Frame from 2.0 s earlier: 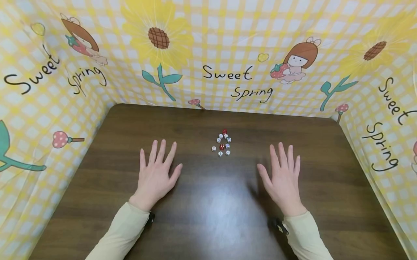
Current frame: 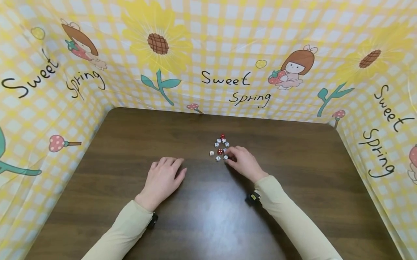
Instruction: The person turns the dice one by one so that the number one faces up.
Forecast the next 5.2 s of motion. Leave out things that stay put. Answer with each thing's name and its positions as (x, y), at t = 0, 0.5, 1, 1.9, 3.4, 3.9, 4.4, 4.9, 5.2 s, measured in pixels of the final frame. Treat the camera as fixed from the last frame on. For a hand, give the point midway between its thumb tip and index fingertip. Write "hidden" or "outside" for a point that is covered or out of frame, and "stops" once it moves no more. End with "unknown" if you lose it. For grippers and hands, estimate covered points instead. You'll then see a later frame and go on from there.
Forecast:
small white die: (226, 157) (227, 157) (229, 158) (229, 165) (229, 175) stops
small white die: (212, 153) (212, 153) (212, 153) (212, 153) (212, 153) (212, 153) (208, 155) (208, 157) (208, 161)
left hand: (178, 164) (179, 165) (178, 165) (179, 166) (204, 154) (205, 153) (203, 155) (203, 158) (202, 161)
right hand: (218, 158) (218, 158) (222, 158) (222, 166) (221, 176) stops

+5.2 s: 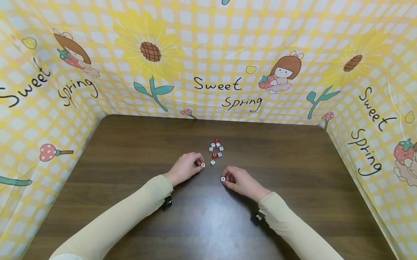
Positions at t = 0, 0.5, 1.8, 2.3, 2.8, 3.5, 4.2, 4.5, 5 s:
small white die: (223, 179) (221, 178) (214, 173) stops
small white die: (203, 165) (207, 173) stops
small white die: (220, 155) (220, 155) (220, 155) (220, 155) (220, 155) (221, 157) (222, 158) (222, 159) (222, 164)
left hand: (197, 166) (200, 173) (203, 174) stops
right hand: (216, 180) (214, 178) (207, 174) (212, 163) (212, 153) (214, 157) (214, 158) (214, 159) (215, 165)

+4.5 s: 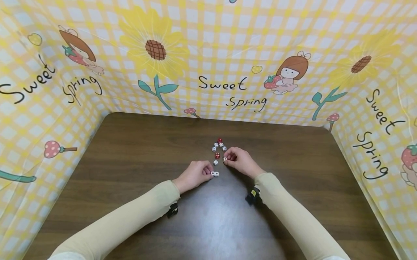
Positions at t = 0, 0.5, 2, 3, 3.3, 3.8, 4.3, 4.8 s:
small white die: (225, 159) (226, 164) (222, 174) stops
small white die: (216, 162) (216, 162) (216, 162) (216, 161) (214, 163) (209, 167) stops
left hand: (206, 174) (206, 174) (207, 173) (210, 161) (208, 163) (202, 166) (203, 166) (202, 170)
right hand: (217, 159) (218, 165) (215, 174) stops

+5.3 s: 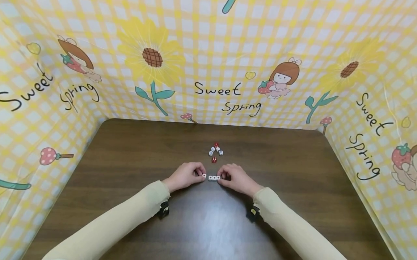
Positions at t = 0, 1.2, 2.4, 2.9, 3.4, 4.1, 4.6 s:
small white die: (214, 178) (215, 167) stops
small white die: (210, 178) (211, 167) stops
small white die: (218, 178) (219, 167) stops
small white die: (204, 176) (207, 166) stops
small white die: (221, 152) (221, 152) (221, 154) (222, 155) (222, 156) (223, 161) (223, 167)
left hand: (198, 176) (201, 167) stops
right hand: (211, 178) (211, 168) (214, 153) (215, 155) (215, 155) (216, 162) (217, 167)

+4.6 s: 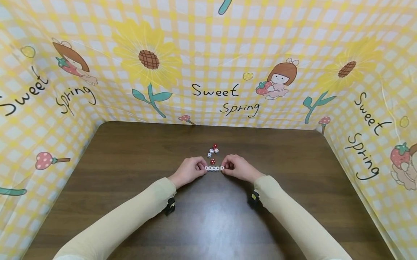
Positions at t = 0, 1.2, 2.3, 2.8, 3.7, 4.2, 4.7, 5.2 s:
small white die: (209, 155) (209, 155) (207, 156) (207, 156) (204, 161) stops
left hand: (200, 169) (199, 158) (201, 157) (201, 155) (198, 162) stops

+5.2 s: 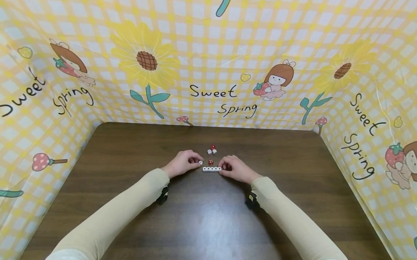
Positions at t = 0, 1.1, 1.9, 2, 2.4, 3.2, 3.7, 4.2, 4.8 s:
right hand: (212, 170) (212, 170) (212, 170) (212, 170) (213, 170) (212, 170) (211, 170) (211, 170) (212, 152)

